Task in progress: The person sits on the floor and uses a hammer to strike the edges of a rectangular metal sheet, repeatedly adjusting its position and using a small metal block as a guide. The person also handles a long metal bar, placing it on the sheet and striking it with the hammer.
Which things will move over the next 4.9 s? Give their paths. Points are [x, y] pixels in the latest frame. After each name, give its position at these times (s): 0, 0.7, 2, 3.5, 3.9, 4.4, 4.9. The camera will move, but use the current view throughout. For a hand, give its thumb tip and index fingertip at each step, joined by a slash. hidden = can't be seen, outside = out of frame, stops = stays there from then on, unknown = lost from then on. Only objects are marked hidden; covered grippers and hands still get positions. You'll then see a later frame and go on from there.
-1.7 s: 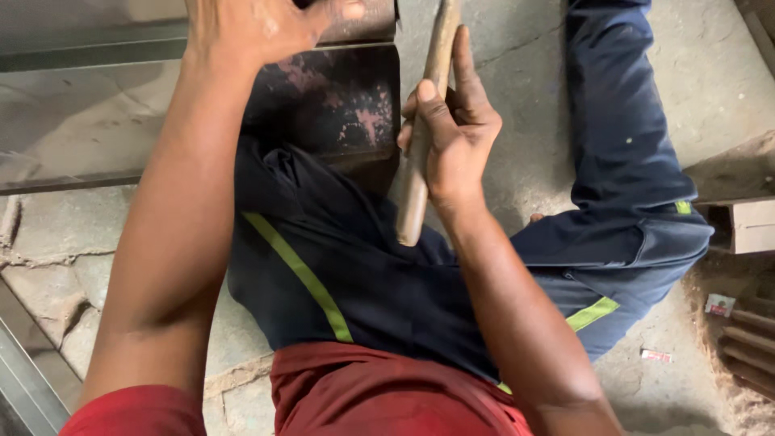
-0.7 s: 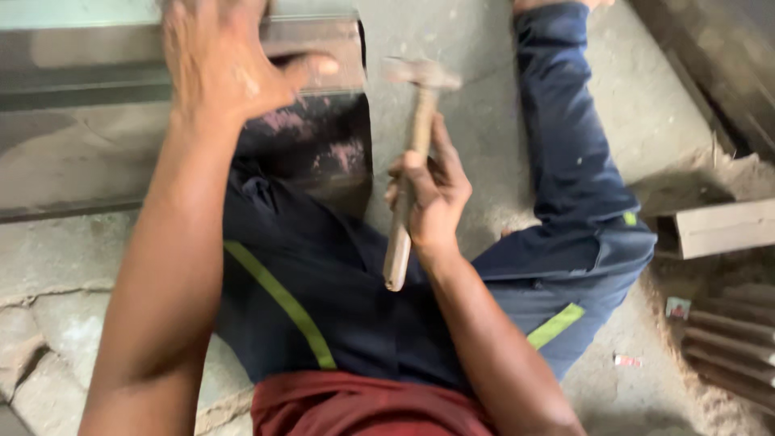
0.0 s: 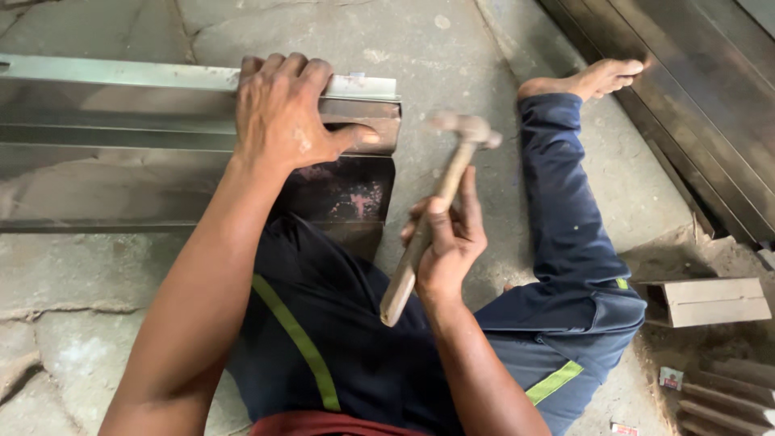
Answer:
wooden-handled ball-peen hammer: [441, 203] [434, 188] [423, 217] [432, 242] stops
long folded sheet-metal panel: [163, 148] [165, 135] [227, 144] [123, 148] [175, 121] [172, 111] [221, 110]
small rusty metal block: [360, 126] [361, 114] [372, 121] [472, 232] [465, 237] [488, 243] [488, 243]
left hand: [376, 137]/[324, 76] [383, 136]/[320, 72] [369, 126]/[330, 65] [325, 123]/[277, 73] [422, 82]/[393, 40] [330, 81]/[291, 35] [377, 67]/[336, 33]
right hand: [428, 201]/[456, 164] [437, 191]/[464, 152] [421, 209]/[432, 182] [482, 245]/[485, 230] [460, 244]/[466, 227] [434, 137]/[470, 40] [401, 243]/[391, 211]

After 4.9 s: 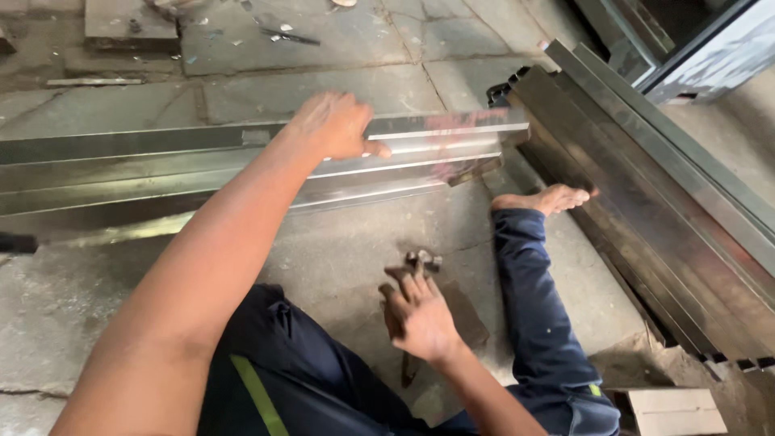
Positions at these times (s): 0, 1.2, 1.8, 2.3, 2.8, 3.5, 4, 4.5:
long folded sheet-metal panel: [242, 176] [265, 157] [306, 159] [307, 156] [303, 161] [293, 142] [268, 123] [262, 133]
left hand: [388, 157]/[354, 126] [400, 146]/[389, 87] [427, 139]/[398, 103] [410, 147]/[364, 125] [407, 137]/[366, 113] [314, 63]/[298, 93] [166, 86]/[121, 75] [246, 123]/[210, 80]
right hand: [392, 314]/[385, 282] [455, 181]/[463, 148] [439, 111]/[469, 90] [438, 88]/[453, 106] [394, 178]/[404, 144] [387, 110]/[392, 88] [332, 101]/[363, 71] [314, 118]/[321, 68]

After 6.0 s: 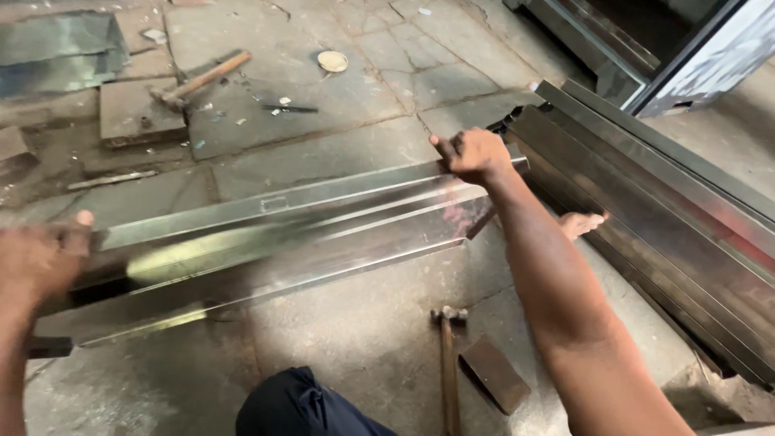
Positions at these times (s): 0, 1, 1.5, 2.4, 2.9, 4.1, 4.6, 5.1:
wooden-handled ball-peen hammer: [449, 369] [449, 369] [449, 369] [449, 369] [449, 369] [449, 369] [439, 354] [557, 258]
long folded sheet-metal panel: [272, 248] [292, 200] [292, 200] [280, 207] [279, 197] [251, 211] [297, 205] [345, 174]
left hand: [89, 220]/[64, 239] [129, 155]/[96, 172] [89, 162]/[77, 176] [151, 217]/[133, 176] [273, 204]/[232, 134] [336, 193]/[289, 143] [378, 176]/[343, 144] [375, 159]/[347, 128]
right hand: [435, 140]/[459, 161] [351, 178]/[361, 135] [344, 170]/[357, 131] [351, 176]/[344, 121] [355, 195]/[350, 134] [386, 354]/[390, 328] [406, 321]/[428, 316] [504, 242]/[496, 244]

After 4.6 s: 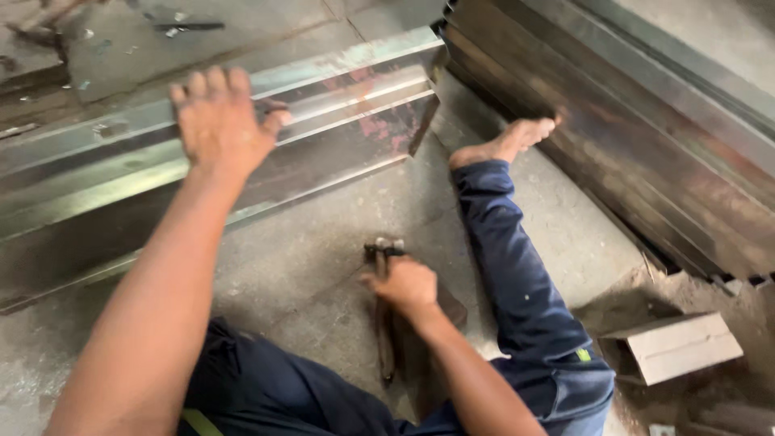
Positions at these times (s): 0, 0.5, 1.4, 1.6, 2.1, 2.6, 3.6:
wooden-handled ball-peen hammer: [384, 303] [492, 174] [518, 130] [514, 139] [499, 147] [506, 145] [475, 160]
long folded sheet-metal panel: [194, 170] [246, 120] [300, 117] [300, 122] [296, 123] [297, 126] [259, 117]
left hand: [286, 114]/[230, 83] [280, 93]/[229, 61] [270, 99]/[240, 63] [268, 99]/[228, 63] [267, 98]/[218, 79] [270, 99]/[215, 74] [280, 92]/[235, 56]
right hand: [369, 266]/[395, 256] [467, 160]/[459, 164] [467, 107]/[468, 111] [469, 115]/[467, 114] [455, 129]/[458, 131] [460, 122]/[460, 131] [445, 139]/[452, 136]

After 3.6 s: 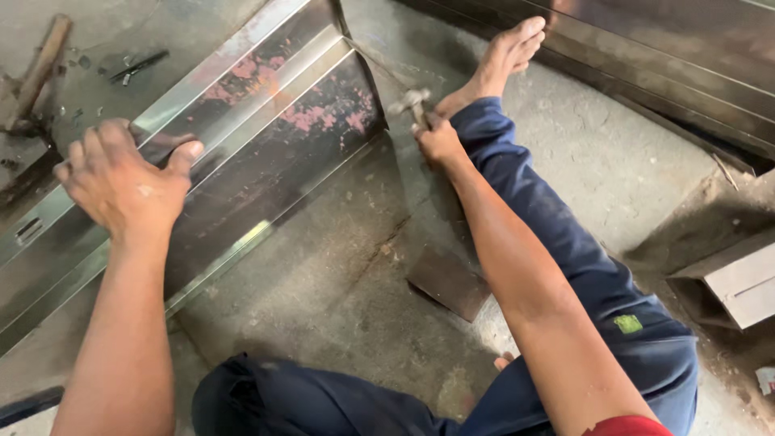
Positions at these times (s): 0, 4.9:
wooden-handled ball-peen hammer: [434, 145] [406, 109]
long folded sheet-metal panel: [182, 194] [225, 187]
left hand: [193, 160]/[130, 148] [330, 42]/[277, 60]
right hand: [415, 123]/[424, 117] [394, 93]/[399, 67]

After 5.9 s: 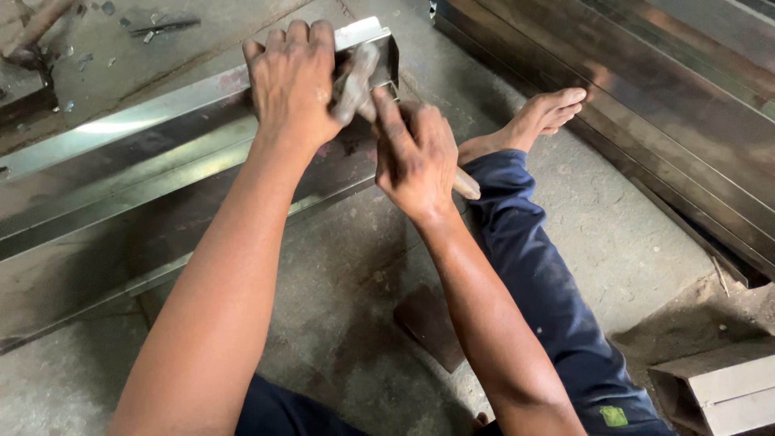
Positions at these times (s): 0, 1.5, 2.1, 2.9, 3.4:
wooden-handled ball-peen hammer: [394, 127] [445, 140] [446, 148] [422, 231] [422, 231]
long folded sheet-metal panel: [170, 188] [230, 186] [307, 155] [139, 206] [138, 211]
left hand: [351, 79]/[318, 42] [377, 53]/[314, 47] [353, 83]/[312, 68] [338, 69]/[299, 43] [328, 77]/[292, 52]
right hand: [391, 125]/[389, 84] [443, 110]/[451, 81] [435, 121]/[448, 89] [396, 118]/[408, 98] [359, 96]/[367, 80]

